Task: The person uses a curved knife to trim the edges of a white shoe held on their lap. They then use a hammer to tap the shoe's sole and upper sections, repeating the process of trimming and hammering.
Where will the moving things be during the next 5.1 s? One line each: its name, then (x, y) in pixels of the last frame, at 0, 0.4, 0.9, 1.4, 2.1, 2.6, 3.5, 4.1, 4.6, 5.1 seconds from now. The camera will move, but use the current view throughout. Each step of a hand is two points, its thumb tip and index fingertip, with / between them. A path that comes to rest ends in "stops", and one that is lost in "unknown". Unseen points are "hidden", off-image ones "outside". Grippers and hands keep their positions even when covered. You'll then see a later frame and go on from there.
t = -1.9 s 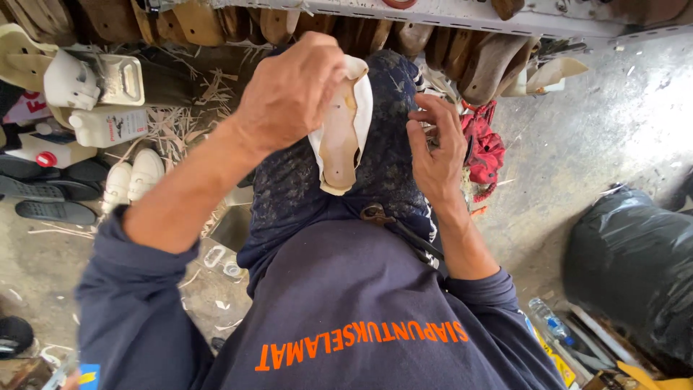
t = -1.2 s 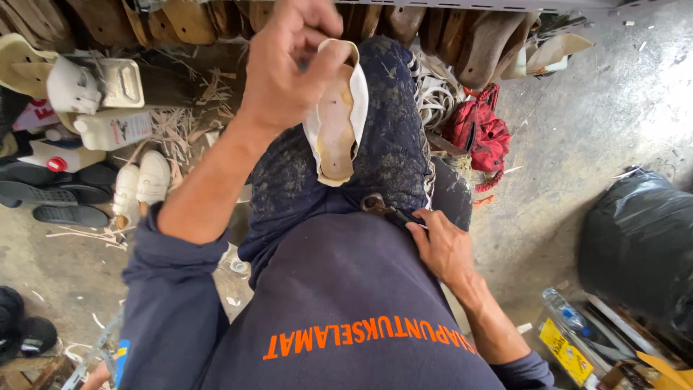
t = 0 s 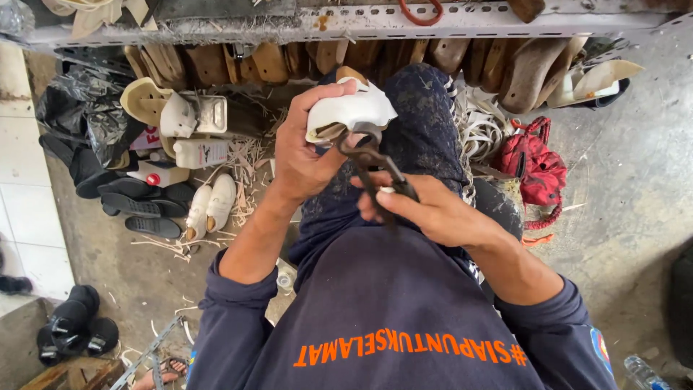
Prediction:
white shoe on wooden last: (349, 110) (352, 113) (361, 117) (361, 127) (363, 123) (370, 132) (343, 107) (344, 104) (335, 95) (352, 114)
metal lasting pincers: (375, 169) (407, 173) (389, 191) (396, 187) (390, 199) (407, 207) (365, 164) (368, 158) (359, 148) (373, 178)
left hand: (359, 135)/(336, 93) (364, 136)/(347, 102) (378, 142)/(363, 104) (380, 159)/(369, 124) (369, 166)/(368, 116) (380, 169)/(379, 136) (343, 134)/(341, 95) (344, 138)/(341, 89) (341, 126)/(331, 79) (353, 150)/(353, 112)
right hand: (372, 195)/(353, 200) (415, 198)/(402, 210) (392, 228)/(368, 203) (401, 214)/(397, 194) (399, 240)/(369, 239) (411, 240)/(385, 235) (374, 200)/(372, 181) (377, 188)/(377, 175) (370, 178)/(370, 162) (384, 198)/(389, 194)

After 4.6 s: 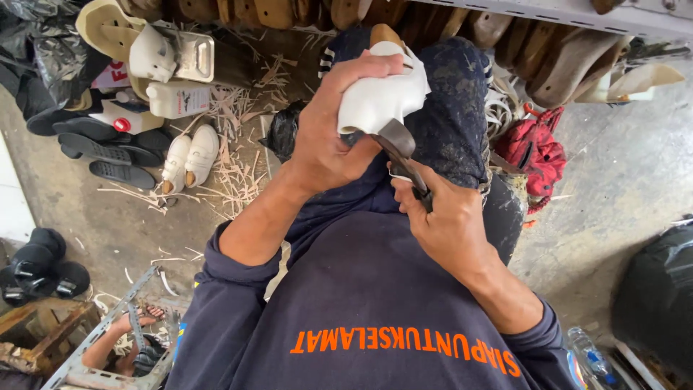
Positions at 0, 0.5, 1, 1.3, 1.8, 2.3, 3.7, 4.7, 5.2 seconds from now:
white shoe on wooden last: (382, 89) (395, 112) (387, 118) (375, 103) (376, 99) (383, 108) (382, 113) (367, 114) (368, 108)
metal lasting pincers: (404, 160) (407, 187) (398, 188) (387, 182) (390, 147) (408, 178) (407, 160) (384, 165) (385, 151)
left hand: (382, 127)/(384, 71) (389, 152)/(403, 115) (379, 156)/(390, 115) (356, 128)/(363, 78) (349, 126)/(360, 79) (365, 144)/(375, 95) (359, 143)/(371, 98) (342, 136)/(344, 89) (336, 138)/(343, 91)
right hand: (400, 184)/(400, 162) (406, 200)/(412, 196) (397, 195)/(399, 186) (391, 197)/(389, 187) (398, 169)/(377, 137) (429, 197)/(422, 166) (432, 186)/(423, 162) (407, 191)/(395, 158) (397, 171)/(399, 181)

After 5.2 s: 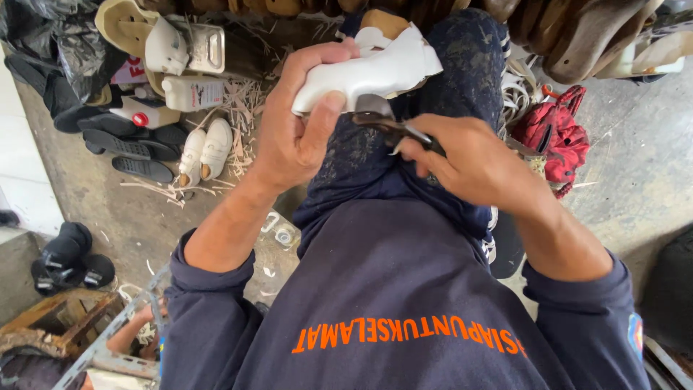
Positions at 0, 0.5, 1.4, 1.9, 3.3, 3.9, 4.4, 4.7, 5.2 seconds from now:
white shoe on wooden last: (370, 68) (370, 76) (383, 81) (373, 82) (372, 67) (371, 68) (367, 82) (373, 73) (377, 62)
metal lasting pincers: (392, 124) (379, 179) (401, 157) (399, 147) (386, 122) (379, 128) (374, 157) (375, 140) (386, 110)
left hand: (338, 99)/(345, 54) (344, 105)/(350, 58) (371, 126)/(377, 79) (353, 114)/(356, 69) (333, 94)/(334, 53) (338, 94)/(335, 52) (344, 117)/(341, 81) (334, 98)/(334, 58) (335, 82)/(333, 43)
right hand: (404, 142)/(407, 154) (398, 193)/(387, 164) (446, 176)/(433, 153) (412, 150)/(409, 143) (390, 137)/(393, 138) (391, 122)/(393, 115) (384, 163)/(384, 142) (381, 152)/(372, 125) (388, 134)/(383, 130)

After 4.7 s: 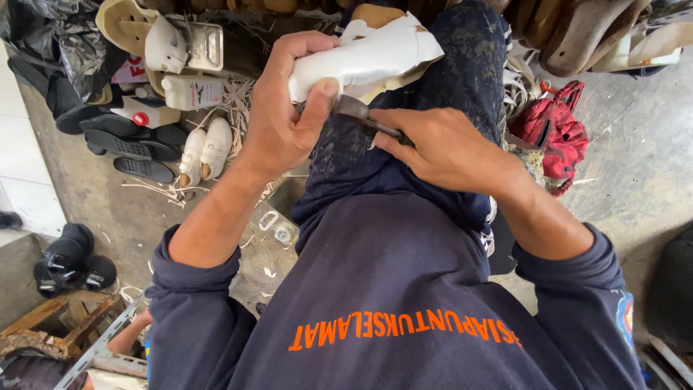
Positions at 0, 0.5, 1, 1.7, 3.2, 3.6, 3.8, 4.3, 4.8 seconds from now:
white shoe on wooden last: (368, 57) (372, 45) (371, 43) (374, 70) (394, 102) (381, 101) (381, 100) (379, 97) (369, 95)
metal lasting pincers: (368, 119) (374, 99) (382, 112) (384, 137) (458, 210) stops
cobbler's hammer: hidden hidden hidden hidden outside (425, 122) (461, 124) (462, 107) (408, 102)
left hand: (329, 82)/(329, 43) (330, 64)/(328, 28) (336, 66)/(335, 33) (350, 107)/(339, 68) (366, 80)/(369, 67) (364, 107)/(360, 70) (362, 107)/(358, 73) (366, 105)/(356, 67) (364, 101)/(355, 65)
right hand: (378, 140)/(370, 114) (385, 122)/(381, 119) (393, 117)/(392, 106) (388, 149)/(387, 132) (530, 13)/(515, 26) (432, 118)/(440, 106) (422, 123)/(414, 136) (385, 102)/(387, 99) (359, 100)/(378, 95)

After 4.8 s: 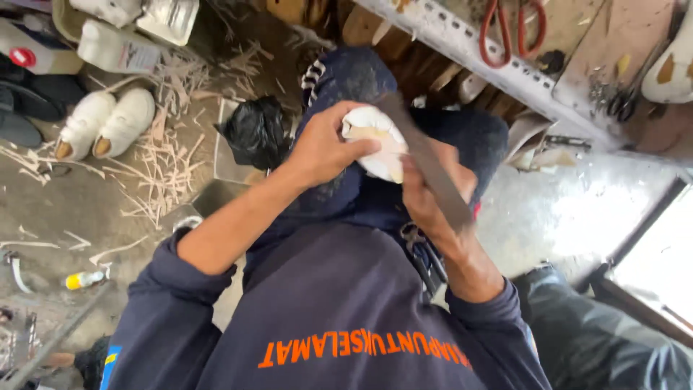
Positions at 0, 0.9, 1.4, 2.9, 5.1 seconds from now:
white shoe on wooden last: (376, 141) (386, 163) (409, 185) (421, 217) (387, 145)
cobbler's hammer: (429, 168) (483, 199) (528, 249) (562, 233) hidden
left hand: (372, 146)/(368, 108) (372, 170)/(380, 127) (406, 217)/(415, 181) (439, 257)/(446, 213) (379, 169)/(382, 135)
right hand: (385, 151)/(399, 151) (457, 182)/(459, 171) (462, 226)/(445, 239) (497, 214)/(483, 229) unknown

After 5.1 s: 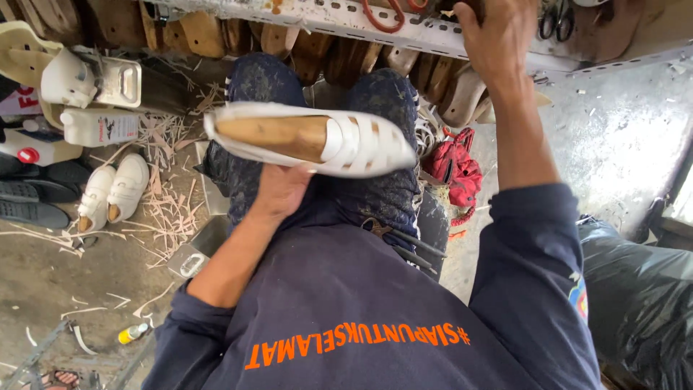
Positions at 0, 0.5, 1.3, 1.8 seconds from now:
white shoe on wooden last: (311, 140) (318, 141) (317, 144) (275, 136)
left hand: (309, 164)/(305, 132) (286, 123)/(333, 115) (291, 125)/(337, 119) (233, 167)/(316, 124)

